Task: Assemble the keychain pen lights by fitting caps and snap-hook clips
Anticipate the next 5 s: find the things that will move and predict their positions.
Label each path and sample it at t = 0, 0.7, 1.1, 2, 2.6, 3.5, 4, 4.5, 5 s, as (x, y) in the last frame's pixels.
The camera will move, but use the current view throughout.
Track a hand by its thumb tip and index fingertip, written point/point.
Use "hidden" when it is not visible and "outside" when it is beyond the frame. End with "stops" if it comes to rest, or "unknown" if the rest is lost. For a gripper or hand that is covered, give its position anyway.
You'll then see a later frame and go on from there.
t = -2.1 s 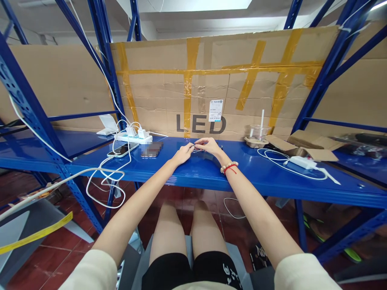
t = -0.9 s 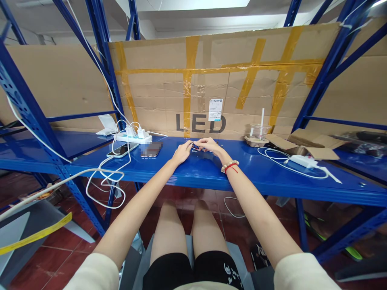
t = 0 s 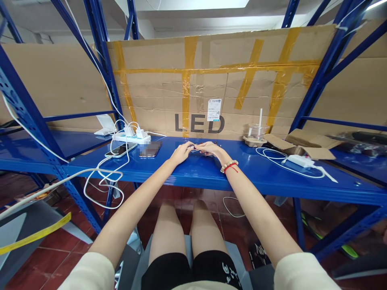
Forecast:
right hand: (192, 148)/(193, 149) (193, 145)/(192, 143) (193, 148)/(195, 146) (187, 148)/(189, 148) (192, 138)/(192, 141) (192, 140)/(193, 142) (189, 143)/(192, 144) stops

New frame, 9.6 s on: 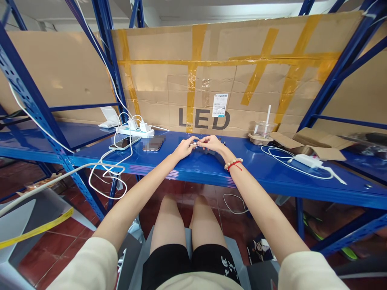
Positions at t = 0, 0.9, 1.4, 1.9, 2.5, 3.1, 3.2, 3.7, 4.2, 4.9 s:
left hand: (197, 144)/(200, 140) (196, 144)/(197, 144) (195, 145)/(195, 146) (193, 146)/(194, 146) (194, 143)/(196, 144) (199, 141)/(201, 145) stops
right hand: (195, 145)/(198, 145) (194, 142)/(198, 145) (192, 142)/(198, 147) (194, 142)/(196, 150) (194, 139)/(198, 145) (200, 136)/(202, 141) stops

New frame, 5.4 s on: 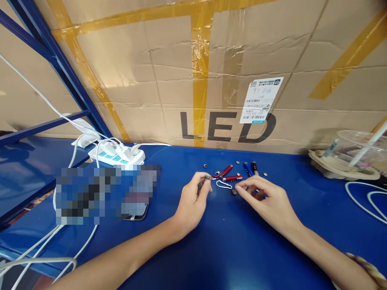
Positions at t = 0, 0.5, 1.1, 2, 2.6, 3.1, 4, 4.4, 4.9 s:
silver pen light body: (203, 182) (207, 188) (204, 187) (210, 194) (215, 197) (216, 199) (220, 204) (222, 202) (221, 199)
silver snap-hook clip with cap: (224, 184) (223, 185) (224, 199) (228, 202) (232, 213) (234, 209) (234, 197) (233, 201) hidden
left hand: (211, 182)/(214, 183) (208, 174)/(215, 181) (222, 187)/(209, 189) (222, 193)/(211, 202) (226, 199)/(215, 209) (229, 199)/(218, 208) (229, 205)/(232, 203) (228, 206)/(229, 199) (224, 197)/(222, 196)
right hand: (235, 188)/(235, 191) (232, 197)/(225, 187) (232, 200)/(229, 202) (228, 207)/(217, 196) (228, 213)/(222, 214) (233, 210)/(226, 212) (237, 203)/(226, 191) (231, 205)/(228, 176) (229, 202)/(217, 195)

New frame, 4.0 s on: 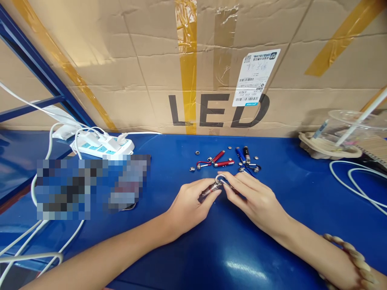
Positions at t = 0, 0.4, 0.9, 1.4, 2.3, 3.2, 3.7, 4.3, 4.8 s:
silver pen light body: (210, 189) (211, 188) (210, 185) (224, 188) (225, 190) (222, 189) (226, 188) (222, 189) (249, 151)
left hand: (218, 190)/(221, 188) (218, 190)/(219, 184) (213, 182)/(211, 181) (198, 168)/(200, 169) (195, 166)/(205, 172) (200, 169)/(208, 176) (199, 169)/(208, 177) (201, 170)/(208, 178) (203, 172)/(207, 178)
right hand: (226, 187)/(215, 176) (221, 189)/(217, 161) (218, 187)/(207, 180) (218, 187)/(206, 186) (216, 193)/(211, 191) (217, 191)/(209, 189) (218, 190)/(214, 186) (221, 188)/(210, 185) (253, 156)/(247, 154)

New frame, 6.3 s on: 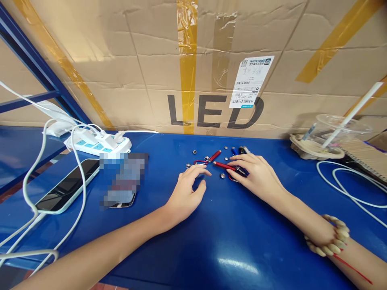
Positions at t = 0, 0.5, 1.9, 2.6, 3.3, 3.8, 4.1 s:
red pen light body: (224, 166) (224, 182) (217, 185) (212, 181) (215, 190) (204, 177) (203, 178)
left hand: (203, 181)/(212, 177) (210, 186)/(217, 170) (215, 182)/(212, 184) (219, 184)/(211, 174) (222, 194)/(215, 193) (208, 180)/(211, 178) (206, 182)/(209, 181)
right hand: (230, 168)/(227, 166) (223, 186)/(218, 181) (219, 186)/(215, 181) (221, 183)/(215, 177) (223, 187)/(216, 177) (219, 182)/(219, 182) (218, 183)/(218, 181)

